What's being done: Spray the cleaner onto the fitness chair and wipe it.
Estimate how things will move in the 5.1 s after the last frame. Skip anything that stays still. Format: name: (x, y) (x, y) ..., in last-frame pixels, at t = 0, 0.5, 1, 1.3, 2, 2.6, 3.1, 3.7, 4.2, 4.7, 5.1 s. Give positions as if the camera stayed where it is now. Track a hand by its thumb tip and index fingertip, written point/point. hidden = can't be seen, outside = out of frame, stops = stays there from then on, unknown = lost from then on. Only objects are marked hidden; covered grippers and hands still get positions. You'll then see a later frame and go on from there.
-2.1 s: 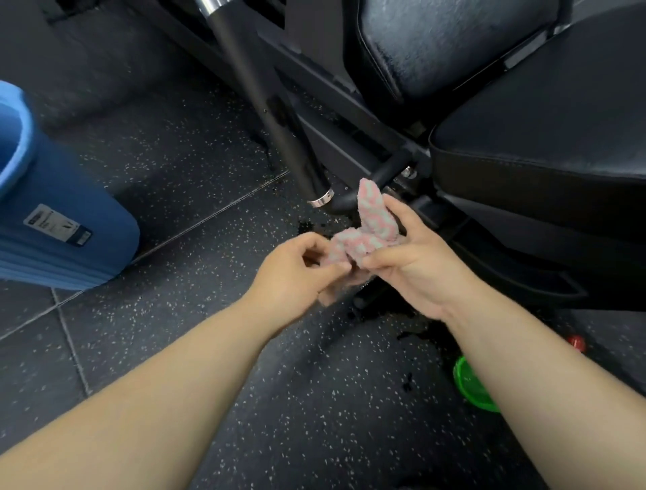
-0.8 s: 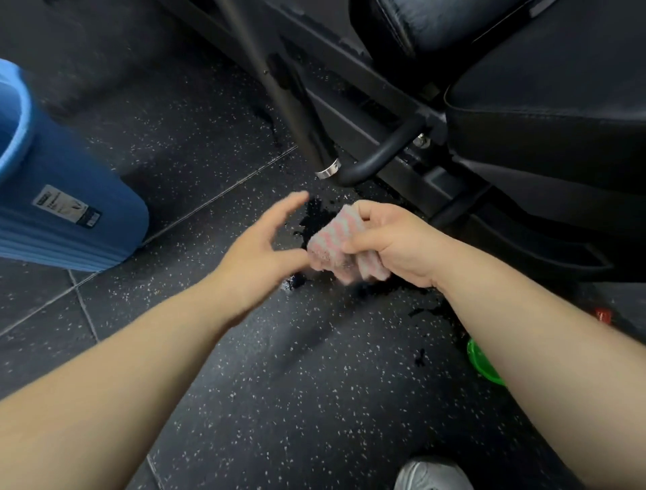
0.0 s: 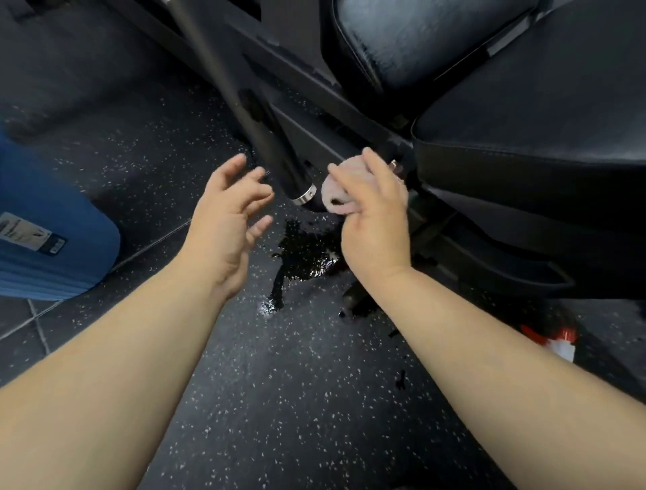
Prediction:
pink and white striped cloth: (348, 185) (349, 173) (337, 213) (342, 127) outside outside outside (304, 161) (282, 172) outside outside
left hand: (265, 189)/(253, 153) (291, 157)/(291, 142) (292, 162)/(296, 150) (202, 94)/(197, 60) outside (172, 62)/(173, 6) (154, 99)/(155, 56) (183, 68)/outside (249, 145)/(278, 148) outside outside
right hand: (364, 212)/(333, 168) (360, 218)/(332, 190) (347, 194)/(323, 189) (335, 137)/(311, 135) (258, 60)/outside outside outside (308, 174)/(298, 181) (277, 192)/(265, 137) (249, 155)/(250, 95) (255, 161)/(252, 120)

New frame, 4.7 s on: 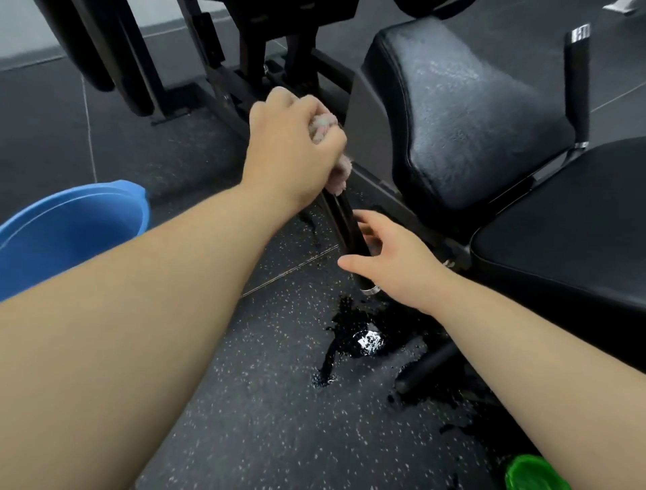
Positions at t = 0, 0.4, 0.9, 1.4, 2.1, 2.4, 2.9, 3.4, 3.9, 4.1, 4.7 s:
pink and white striped cloth: (331, 152) (333, 146) (322, 174) (312, 196) (303, 201) (321, 217) (343, 294) (349, 265) (391, 319) (365, 321) (332, 240)
left hand: (329, 128)/(333, 133) (331, 109)/(331, 143) (317, 177)/(302, 154) (300, 177)/(307, 155) (299, 186)/(292, 169) (333, 210)/(320, 202) (341, 282)/(328, 262) (370, 265)/(336, 246) (389, 292)/(386, 288) (361, 294)/(365, 295) (340, 237)/(343, 231)
right hand: (337, 257)/(341, 211) (338, 259)/(338, 227) (401, 255)/(384, 258) (392, 268)/(384, 288) (394, 266)/(377, 278) (393, 267)/(376, 277) (399, 270)/(379, 262) (427, 272)/(406, 261) (426, 274)/(406, 264) (426, 274)/(406, 264) (408, 268)/(393, 263)

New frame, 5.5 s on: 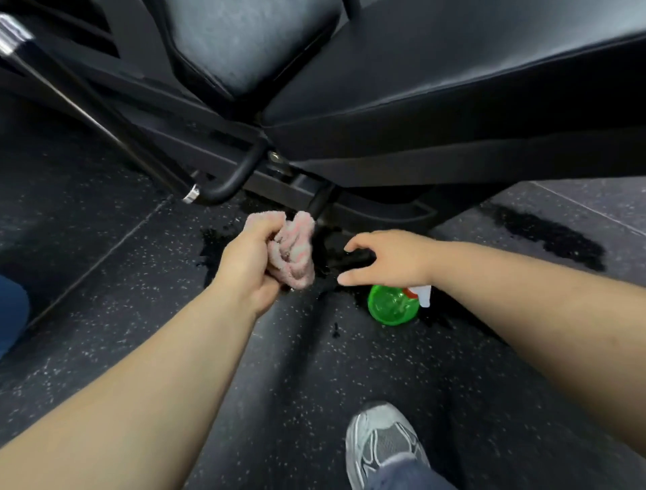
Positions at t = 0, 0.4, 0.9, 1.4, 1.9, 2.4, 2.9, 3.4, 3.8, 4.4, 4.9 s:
pink and white striped cloth: (289, 248) (348, 284) (338, 274) (57, 108) hidden hidden hidden hidden hidden hidden hidden
green spray bottle: (396, 301) (396, 301) (373, 286) (343, 312) hidden hidden hidden hidden hidden hidden hidden
left hand: (294, 228)/(279, 236) (347, 271)/(338, 269) (354, 273)/(343, 260) outside/(110, 85) unknown
right hand: (339, 274)/(342, 246) (413, 281)/(446, 215) (369, 271)/(376, 265) (244, 156)/(214, 116) unknown

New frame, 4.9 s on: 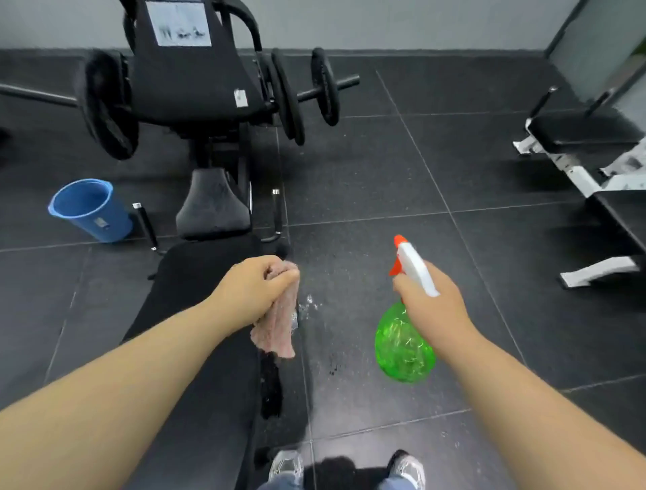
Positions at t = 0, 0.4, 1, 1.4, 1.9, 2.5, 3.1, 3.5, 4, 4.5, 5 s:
pink and white striped cloth: (278, 313) (335, 329) (386, 376) (348, 291) (322, 247) (282, 288) (277, 284) (277, 266) (282, 250) (291, 249) (288, 228)
green spray bottle: (406, 328) (400, 308) (415, 358) (402, 295) (357, 265) (305, 272) (317, 273) (305, 257) (305, 237) (311, 248) (314, 252)
left hand: (294, 271)/(285, 284) (324, 314)/(338, 313) (396, 363)/(376, 353) (346, 296)/(349, 286) (328, 243)/(323, 242) (283, 285)/(282, 285) (278, 282)/(275, 281) (279, 263)/(275, 262) (284, 248)/(281, 246) (292, 248)/(286, 246) (292, 230)/(293, 227)
right hand: (398, 278)/(399, 286) (377, 273)/(378, 271) (386, 351)/(368, 351) (380, 269)/(365, 272) (334, 235)/(325, 236) (282, 267)/(284, 266) (292, 266)/(292, 268) (286, 247)/(288, 248) (290, 224)/(289, 223) (307, 239)/(306, 234) (293, 228)/(287, 220)

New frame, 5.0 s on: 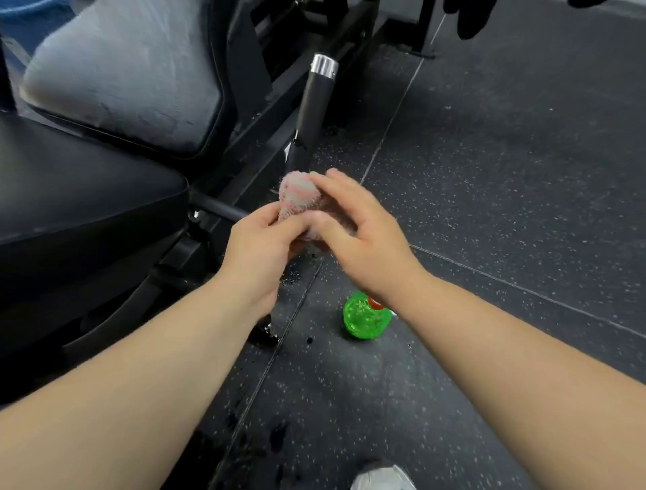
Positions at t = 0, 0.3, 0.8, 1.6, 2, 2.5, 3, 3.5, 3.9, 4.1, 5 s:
pink and white striped cloth: (301, 202) (318, 85) (278, 171) (300, 122) (336, 60) (315, 63) (301, 203) (308, 187) (332, 121) (310, 211) (321, 195)
left hand: (312, 218)/(318, 207) (249, 213)/(254, 172) (239, 236)/(266, 201) (237, 238)/(265, 202) (279, 201)/(288, 176) (305, 153)/(295, 124) (293, 167)/(314, 158) (295, 164)/(295, 156) (290, 172)/(290, 157) (291, 171)/(289, 158) (271, 146)/(278, 134)
right hand: (317, 214)/(310, 173) (321, 97)/(318, 64) (294, 176)/(279, 178) (310, 128)/(291, 119) (338, 82)/(318, 63) (311, 69)/(301, 80) (303, 193)/(300, 169) (316, 158)/(298, 170) (335, 93)/(320, 80) (302, 201)/(289, 192) (317, 183)/(320, 171)

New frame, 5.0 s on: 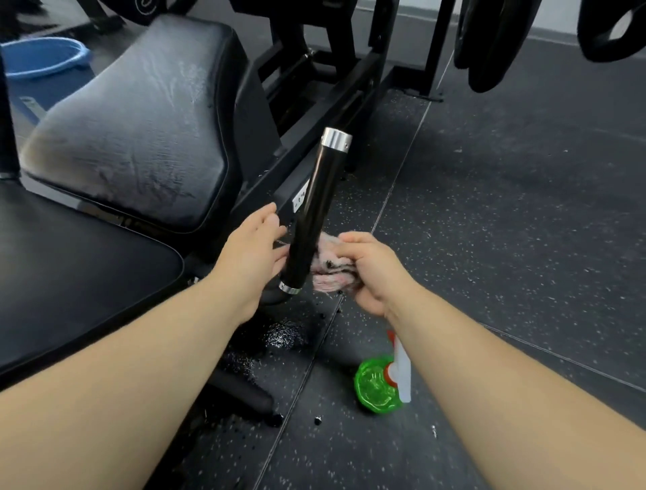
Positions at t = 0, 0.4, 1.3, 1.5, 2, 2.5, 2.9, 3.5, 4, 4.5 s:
pink and white striped cloth: (332, 266) (362, 196) (320, 192) (314, 200) (291, 278) (249, 314) (235, 282) (226, 274) (265, 290) (268, 359)
left hand: (277, 218)/(285, 202) (373, 228)/(368, 143) (326, 178)/(339, 187) (315, 196)/(330, 193) (286, 227)/(300, 271) (252, 302)/(265, 304) (248, 279)/(251, 272) (225, 263)/(245, 277) (263, 274)/(269, 269) (270, 359)/(275, 333)
right hand: (327, 253)/(331, 239) (381, 157)/(354, 178) (353, 210)/(358, 186) (340, 216)/(345, 184) (328, 246)/(319, 219) (301, 279)/(298, 277) (283, 254)/(287, 260) (278, 258)/(289, 249) (295, 267)/(293, 252) (400, 311)/(397, 281)

